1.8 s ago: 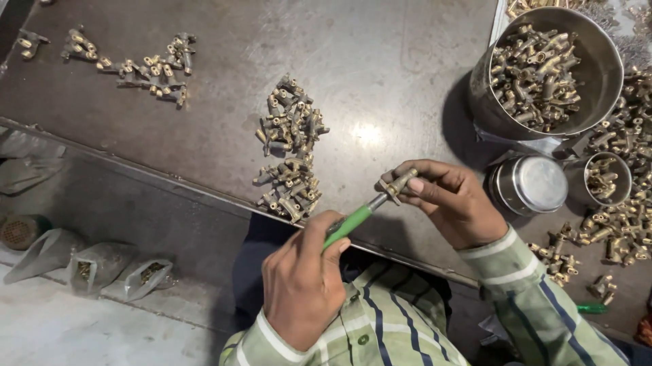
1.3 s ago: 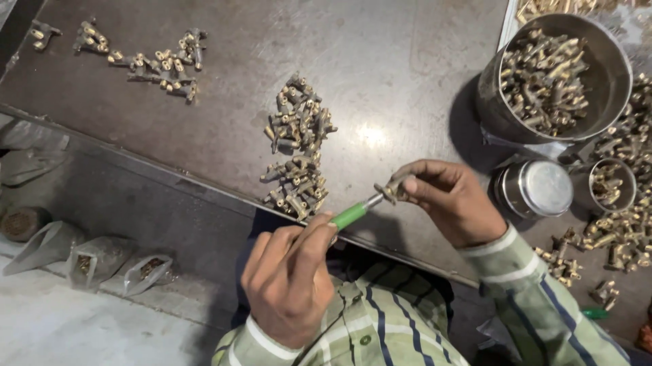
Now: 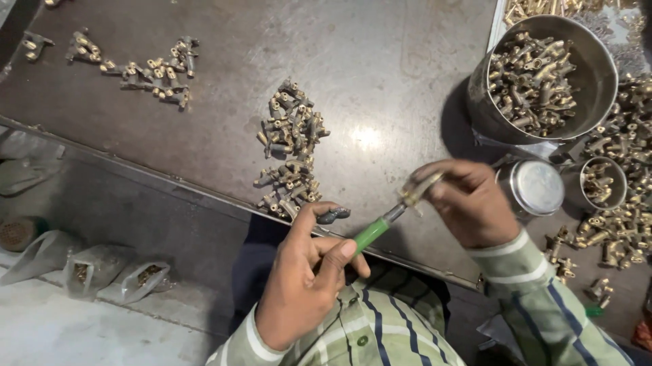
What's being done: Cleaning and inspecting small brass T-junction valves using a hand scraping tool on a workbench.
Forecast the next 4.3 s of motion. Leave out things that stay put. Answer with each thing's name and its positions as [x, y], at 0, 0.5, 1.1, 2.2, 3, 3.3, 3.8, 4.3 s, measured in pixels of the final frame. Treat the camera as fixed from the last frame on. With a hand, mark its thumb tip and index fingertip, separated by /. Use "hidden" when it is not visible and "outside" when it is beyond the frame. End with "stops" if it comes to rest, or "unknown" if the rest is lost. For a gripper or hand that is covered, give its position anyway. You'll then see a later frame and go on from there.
green-handled scraping tool: [369, 235] [352, 221] [322, 221] [336, 231] [343, 246] [376, 233] [446, 275] [455, 276]
brass T-junction valve: [419, 190] [390, 209] [359, 183] [360, 199] [402, 182] hidden hidden hidden
small tapered brass plug: hidden hidden hidden [369, 186] [372, 197] [398, 178] [382, 202] [393, 202]
left hand: [352, 244]/[342, 212] [344, 221]/[344, 183] [318, 232]/[305, 196] [324, 243]/[310, 214] [333, 253]/[324, 221] [377, 248]/[343, 200] [367, 243]/[366, 179] [363, 243]/[379, 189]
right hand: [434, 191]/[421, 177] [439, 173]/[412, 178] [367, 150]/[365, 144] [371, 215]/[373, 205] [414, 173]/[401, 157] [389, 222]/[370, 208] [416, 234]/[395, 210] [429, 226]/[400, 210]

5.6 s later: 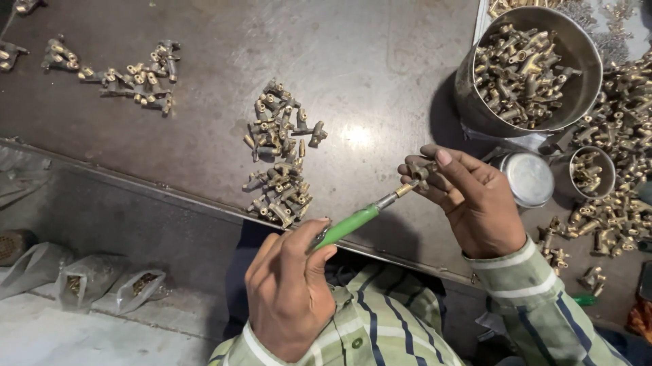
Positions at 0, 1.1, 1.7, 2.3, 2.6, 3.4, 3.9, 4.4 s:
green-handled scraping tool: [344, 227] [194, 298] [93, 347] [184, 263] [227, 249] [320, 233] [340, 240] [346, 251]
brass T-junction valve: [420, 174] [364, 185] [369, 184] [372, 185] [381, 175] stops
small tapered brass plug: [404, 189] [180, 255] hidden hidden hidden hidden hidden hidden
small tapered brass plug: hidden hidden hidden hidden hidden [370, 193] [400, 197] [391, 220]
left hand: [329, 243]/[317, 218] [197, 318]/[176, 315] [109, 355]/outside [182, 289]/[152, 287] [213, 277]/[187, 262] [307, 242]/[284, 217] [325, 258]/[310, 229] [316, 280]/[326, 244]
right hand: [449, 157]/[426, 151] [388, 157]/[376, 158] [395, 156]/[385, 158] [381, 175]/[384, 165] [337, 180]/[335, 174] [371, 207]/[369, 174] [402, 199]/[402, 193] [396, 225]/[391, 221]

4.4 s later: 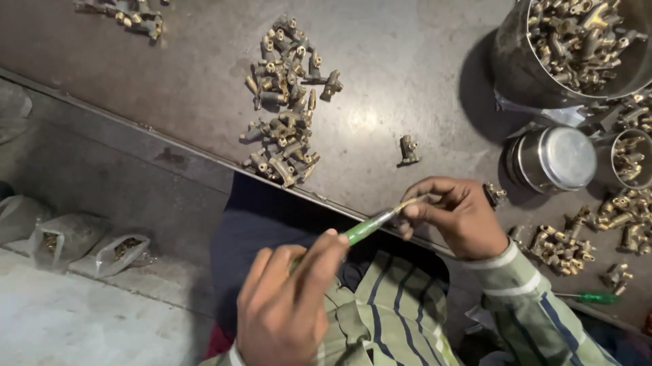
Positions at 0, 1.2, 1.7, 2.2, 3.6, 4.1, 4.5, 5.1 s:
green-handled scraping tool: [351, 236] [337, 240] [313, 249] [370, 256] [453, 289] [389, 234] [341, 228] [347, 227]
brass T-junction valve: [409, 150] [373, 206] [355, 213] hidden hidden [436, 208] [441, 176] [419, 193]
small tapered brass plug: [409, 203] hidden hidden [404, 178] [385, 210] [403, 151] [418, 184] hidden
left hand: [311, 267]/[328, 225] [325, 259]/[331, 228] [304, 260]/[290, 239] [366, 252]/[346, 204] [349, 251]/[387, 196] [391, 272]/[351, 204] [317, 239]/[304, 215] [320, 235]/[310, 205]
right hand: [411, 210]/[405, 205] [382, 201]/[387, 189] [378, 204]/[370, 180] [396, 223]/[373, 211] [420, 238]/[392, 217] [401, 195]/[387, 194] [470, 161]/[444, 153] [444, 187]/[425, 179]

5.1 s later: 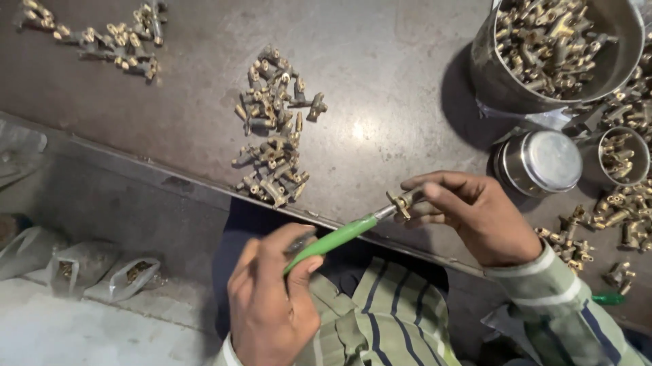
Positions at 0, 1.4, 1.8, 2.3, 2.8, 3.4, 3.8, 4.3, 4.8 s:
green-handled scraping tool: [332, 241] [327, 243] [334, 244] [355, 255] [350, 248] [350, 255] [350, 254] [342, 258] [343, 248]
brass T-junction valve: [405, 201] [399, 198] [402, 198] [409, 201] [416, 190] [411, 211] [412, 204] [412, 213] [429, 191]
left hand: [307, 250]/[295, 222] [307, 256]/[303, 237] [310, 255]/[301, 240] [335, 259]/[328, 230] [338, 256]/[323, 223] [331, 259]/[320, 228] [335, 261]/[325, 225] [326, 261]/[311, 231] [323, 258]/[309, 259]
right hand: [431, 193]/[413, 186] [419, 199]/[397, 183] [418, 201]/[406, 194] [424, 195]/[411, 191] [434, 188]/[416, 179] [427, 209]/[413, 198] [432, 203]/[410, 187] [431, 210]/[418, 196] [455, 187]/[440, 174]

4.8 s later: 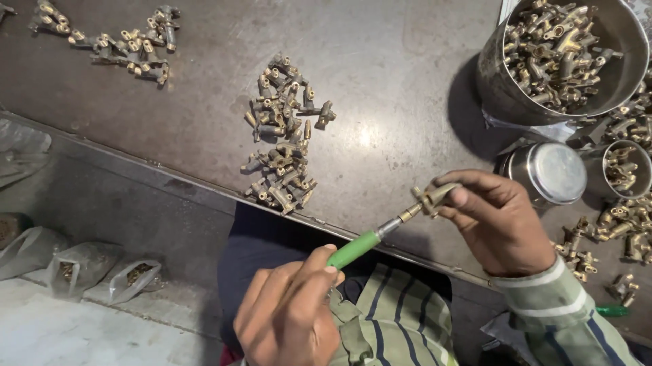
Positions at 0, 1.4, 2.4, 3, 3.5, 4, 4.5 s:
green-handled scraping tool: [350, 251] [338, 243] [270, 246] [294, 238] [325, 248] [301, 239] [320, 253]
brass T-junction valve: [434, 197] [588, 59] hidden hidden hidden hidden hidden
brass T-junction valve: [324, 115] [324, 115] [333, 129] [335, 124] [335, 124] [351, 161] [353, 214]
small tapered brass plug: [308, 130] [308, 130] [308, 130] [358, 174] [372, 199] [337, 184] [358, 189]
left hand: [330, 260]/[317, 260] [324, 257]/[302, 217] [259, 259]/[237, 238] [283, 249]/[259, 225] [307, 260]/[299, 230] [292, 255]/[270, 225] [309, 270]/[306, 231]
right hand: [460, 195]/[445, 181] [605, 75]/[598, 69] [346, 128]/[335, 118] [364, 180]/[352, 171] [382, 195]/[367, 190] [372, 149]/[368, 144] [351, 213]/[351, 203]

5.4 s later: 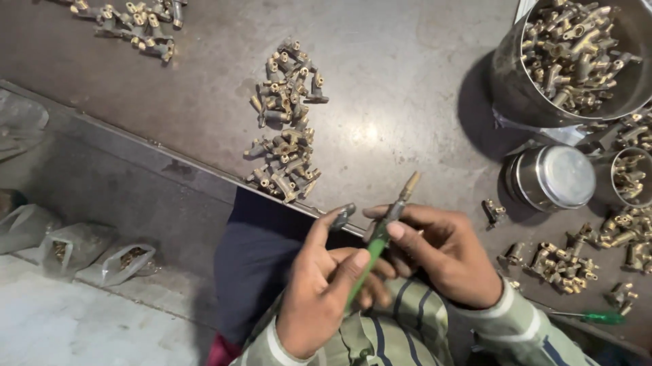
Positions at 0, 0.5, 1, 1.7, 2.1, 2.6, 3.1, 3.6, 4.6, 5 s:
green-handled scraping tool: [369, 258] [460, 296] [461, 301] [439, 275] [341, 230] [359, 237] [344, 236] [355, 243] [369, 231] [360, 238]
brass T-junction valve: hidden hidden hidden hidden [426, 199] [436, 197] [420, 189] [442, 193] [427, 191] [440, 187]
small tapered brass plug: [410, 186] [390, 215] [387, 223] [387, 185] [400, 175] hidden hidden hidden hidden hidden
left hand: [360, 250]/[347, 209] [361, 259]/[377, 198] [367, 260]/[385, 198] [372, 267]/[338, 185] [323, 240]/[306, 210] [337, 237]/[326, 198] [338, 243]/[320, 206] [342, 253]/[332, 222] [362, 244]/[352, 209] [351, 241]/[338, 207]
right hand: [395, 230]/[371, 217] [422, 248]/[399, 223] [419, 251]/[396, 231] [415, 223]/[397, 211] [446, 189]/[421, 171] [449, 210]/[426, 174] [447, 178]/[425, 149] [452, 202]/[435, 177] [443, 186]/[430, 179] [450, 189]/[426, 179]

